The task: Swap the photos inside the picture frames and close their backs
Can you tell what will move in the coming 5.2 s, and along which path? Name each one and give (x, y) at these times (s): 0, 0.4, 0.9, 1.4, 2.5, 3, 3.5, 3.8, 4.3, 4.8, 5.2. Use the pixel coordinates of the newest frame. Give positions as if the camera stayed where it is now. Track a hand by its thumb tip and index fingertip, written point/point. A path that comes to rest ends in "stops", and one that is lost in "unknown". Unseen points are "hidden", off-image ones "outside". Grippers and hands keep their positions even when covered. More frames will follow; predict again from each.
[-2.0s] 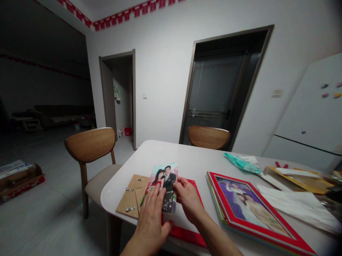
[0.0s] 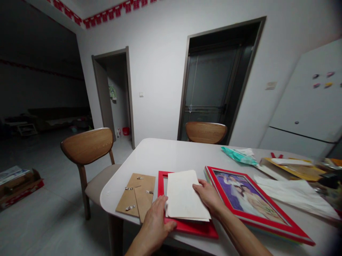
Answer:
cream paper sheets: (185, 195) (180, 195) (178, 196) (183, 198) hidden hidden hidden hidden hidden hidden hidden
brown backing board with metal clips: (137, 195) (137, 195) (139, 197) (138, 198) (173, 198) (172, 202) stops
left hand: (172, 224)/(168, 197) (173, 226)/(173, 207) (127, 225)/(130, 199) (129, 215)/(132, 199) (171, 228)/(174, 215) (168, 230)/(170, 214) (169, 229)/(168, 206) (169, 230)/(170, 211) (168, 230)/(169, 213) (166, 234)/(165, 221) (167, 232)/(166, 221)
right hand: (194, 185)/(191, 181) (184, 188)/(187, 187) (167, 199)/(166, 191) (151, 213)/(147, 193) (189, 213)/(183, 208) (188, 198)/(185, 195) (188, 195)/(185, 199) (188, 193)/(187, 196) (188, 196)/(186, 198) (182, 206)/(178, 203) (175, 227)/(170, 227)

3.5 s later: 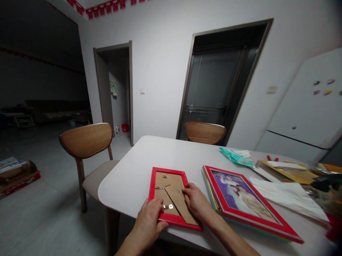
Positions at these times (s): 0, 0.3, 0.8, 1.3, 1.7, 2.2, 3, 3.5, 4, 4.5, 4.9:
small red picture frame: (173, 196) (173, 196) (173, 196) (173, 196) (173, 196) (173, 196) (173, 196) (173, 196) (173, 196) (173, 196) (175, 203)
brown backing board with metal clips: (172, 193) (172, 193) (172, 193) (172, 193) (172, 193) (172, 193) (172, 193) (172, 193) (172, 193) (172, 193) (174, 200)
left hand: (165, 223)/(165, 202) (165, 224)/(167, 207) (164, 224)/(166, 208) (162, 227)/(162, 216) (163, 226)/(163, 215) (163, 230)/(164, 218) (164, 236)/(164, 220) (166, 241)/(167, 220) (165, 239)/(167, 221) (164, 236)/(166, 223) (169, 234)/(172, 219)
right hand: (185, 192)/(181, 195) (185, 189)/(183, 192) (185, 193)/(183, 195) (179, 202)/(174, 199) (171, 222)/(167, 221) (162, 191)/(160, 195) (168, 178)/(169, 180) (165, 185)/(164, 187) (162, 192)/(162, 194) (173, 209)/(169, 210) (187, 195)/(183, 190)

